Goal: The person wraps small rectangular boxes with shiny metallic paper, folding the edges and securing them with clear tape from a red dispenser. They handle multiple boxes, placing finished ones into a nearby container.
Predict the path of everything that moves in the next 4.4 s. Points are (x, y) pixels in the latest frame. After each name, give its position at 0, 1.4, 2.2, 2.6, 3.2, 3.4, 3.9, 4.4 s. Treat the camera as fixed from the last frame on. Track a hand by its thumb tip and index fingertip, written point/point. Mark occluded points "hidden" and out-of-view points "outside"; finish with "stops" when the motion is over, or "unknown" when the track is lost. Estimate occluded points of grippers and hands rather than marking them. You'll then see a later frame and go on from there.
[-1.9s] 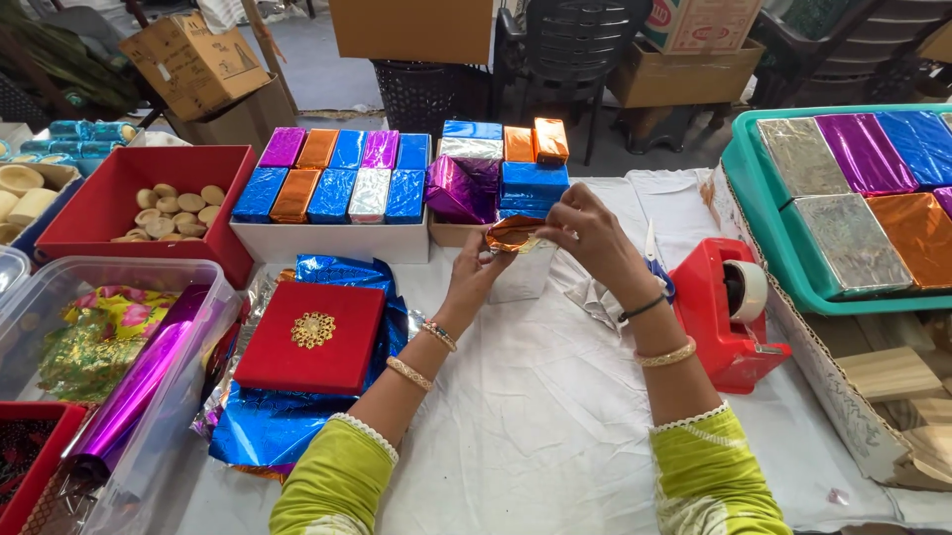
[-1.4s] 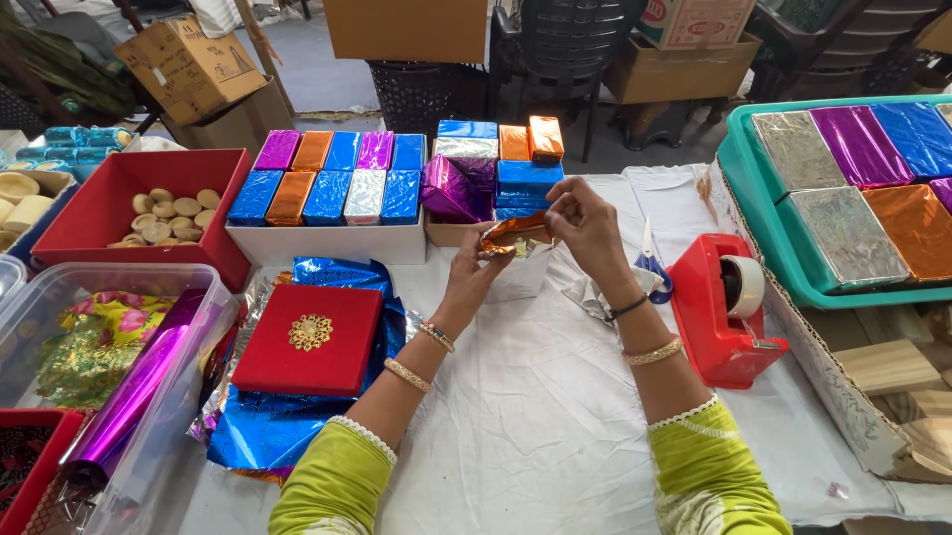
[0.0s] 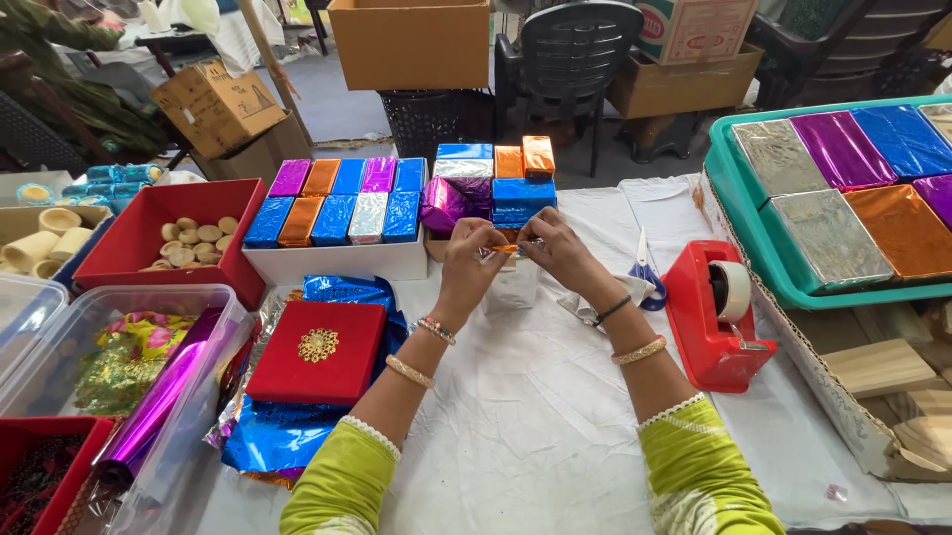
left hand: (509, 252)/(503, 242) (481, 241)/(483, 237) (507, 213)/(498, 192) (505, 231)/(507, 214) (513, 270)/(509, 256) (511, 273)/(511, 251) (514, 282)/(515, 251) (513, 288)/(514, 254)
right hand: (518, 245)/(524, 240) (517, 254)/(514, 252) (517, 253)/(513, 251) (517, 251)/(514, 249) (520, 253)/(513, 245) (522, 250)/(516, 242) (527, 251)/(527, 223) (535, 235)/(539, 211)

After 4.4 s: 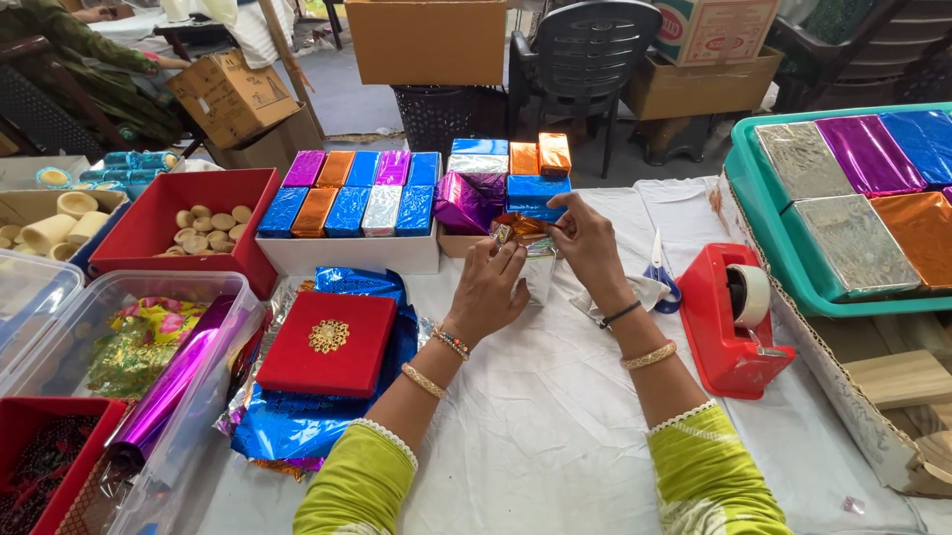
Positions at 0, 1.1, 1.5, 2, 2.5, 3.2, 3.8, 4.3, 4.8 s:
small box in silver foil with orange lining: (533, 270) (528, 267) (529, 267) (532, 267) (529, 269) (525, 270) (518, 269) stops
left hand: (520, 281)/(523, 247) (520, 282)/(522, 249) (521, 281)/(521, 249) (523, 283)/(528, 247) (525, 282)/(528, 242) (521, 283)/(518, 238) (519, 276)/(513, 228) (495, 252)/(472, 217) (500, 246)/(489, 235)
right hand: (544, 230)/(548, 207) (531, 239)/(537, 217) (541, 240)/(533, 223) (543, 239)/(544, 217) (532, 238)/(537, 221) (531, 257)/(520, 239) (528, 271)/(509, 247) (530, 270)/(518, 246) (528, 271)/(519, 251)

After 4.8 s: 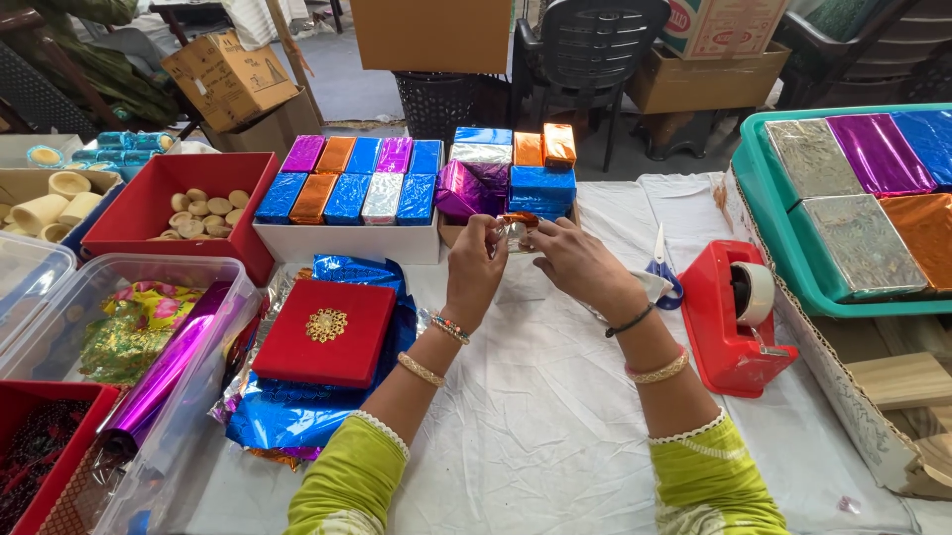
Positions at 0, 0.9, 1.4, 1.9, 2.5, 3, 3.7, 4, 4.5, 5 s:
left hand: (505, 237)/(495, 225) (508, 246)/(517, 226) (510, 244)/(515, 205) (510, 245)/(512, 209) (515, 249)/(518, 220) (515, 248)/(515, 218) (510, 253)/(510, 212) (492, 227)/(491, 200) (525, 202)/(525, 204) (531, 219)/(530, 195)
right hand: (533, 262)/(525, 242) (535, 263)/(522, 228) (536, 266)/(516, 227) (534, 266)/(515, 230) (530, 269)/(518, 230) (534, 268)/(516, 225) (533, 270)/(521, 241) (531, 269)/(521, 245) stops

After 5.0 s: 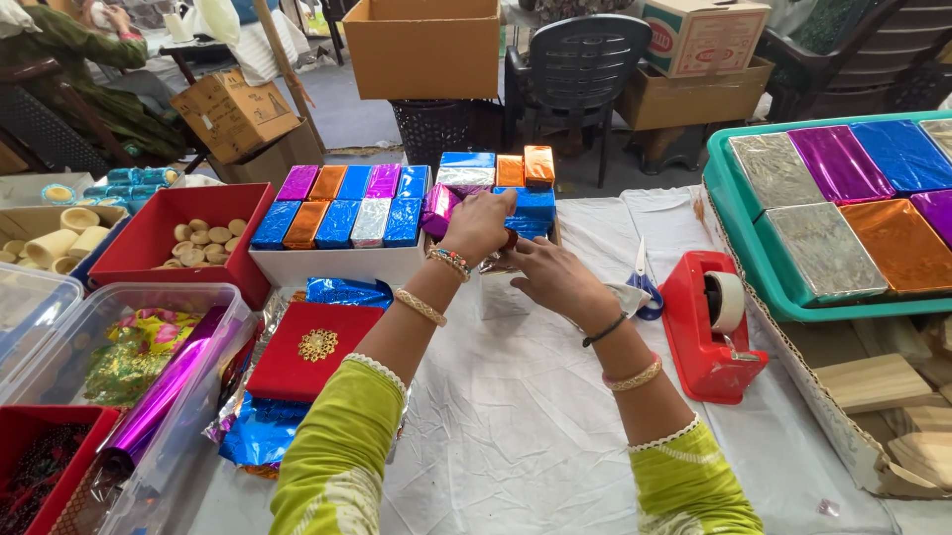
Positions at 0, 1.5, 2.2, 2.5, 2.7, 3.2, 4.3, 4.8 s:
left hand: (509, 235)/(507, 213) (498, 251)/(476, 226) (492, 250)/(501, 249) (497, 253)/(503, 253) (494, 252)/(502, 251) (497, 237)/(493, 219) (498, 236)/(498, 235) (494, 239)/(494, 232)
right hand: (513, 285)/(490, 264) (526, 256)/(515, 235) (522, 253)/(513, 238) (516, 244)/(525, 226) (520, 240)/(531, 224) (517, 244)/(515, 219) (510, 239)/(511, 234) (510, 242)/(505, 231)

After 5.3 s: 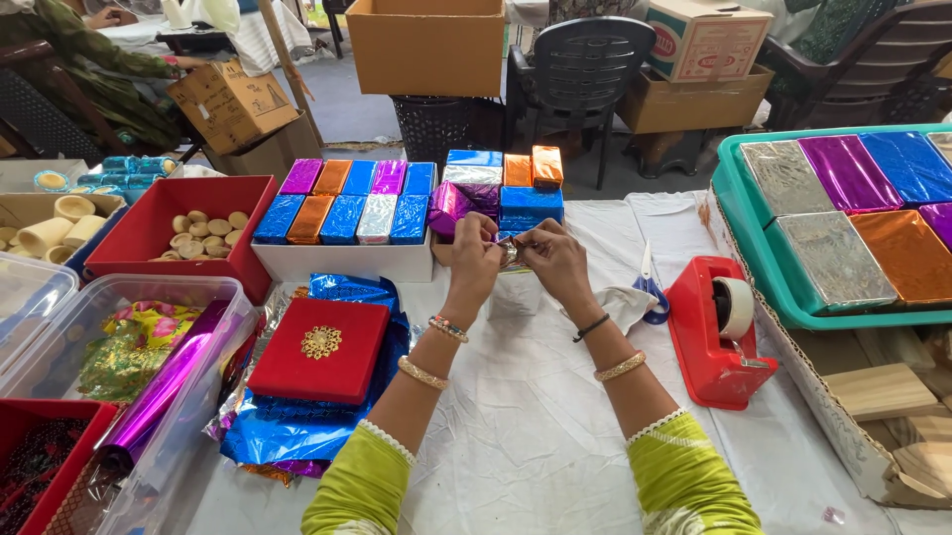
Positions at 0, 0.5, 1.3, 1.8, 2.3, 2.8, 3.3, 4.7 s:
small box in silver foil with orange lining: (516, 282) (515, 283) (515, 284) (517, 284) (514, 285) (514, 286) (508, 286) (494, 282)
left hand: (495, 245)/(492, 230) (499, 251)/(502, 240) (500, 251)/(507, 249) (502, 252)/(506, 239) (499, 267)/(502, 267) (502, 283)/(500, 267) (496, 275)/(503, 257) (481, 274)/(489, 262)
right hand: (520, 247)/(517, 240) (521, 249)/(516, 242) (528, 247)/(526, 244) (526, 251)/(522, 244) (531, 260)/(527, 258) (525, 279)/(521, 265) (520, 273)/(519, 262) (739, 344)/(745, 353)

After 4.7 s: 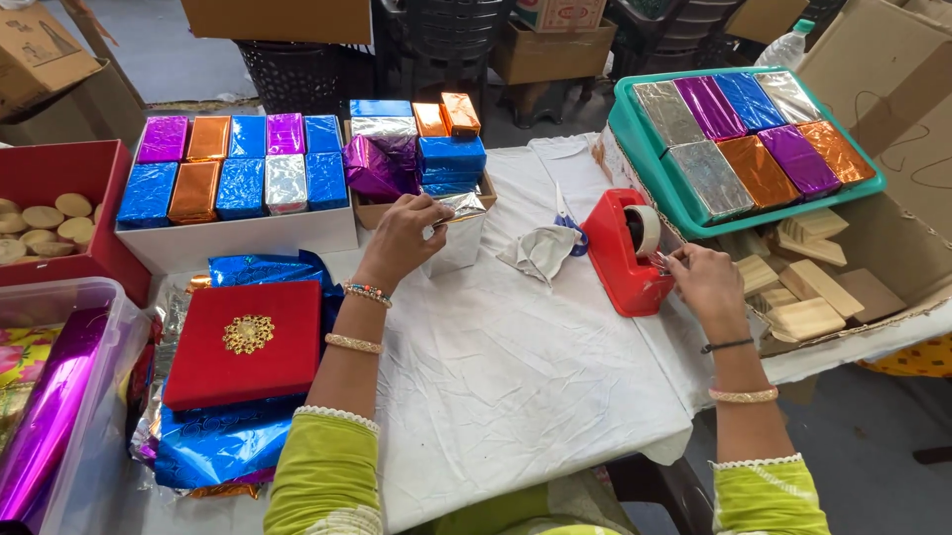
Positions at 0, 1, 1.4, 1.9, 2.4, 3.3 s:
piece of clear tape: (660, 259) (668, 271) (670, 282) (653, 320) (470, 201) (461, 208)
right hand: (668, 258)/(670, 265) (681, 269)/(684, 264) (674, 285)/(681, 285) (643, 309)/(645, 308) (474, 194)/(480, 197) (470, 201)/(479, 185)

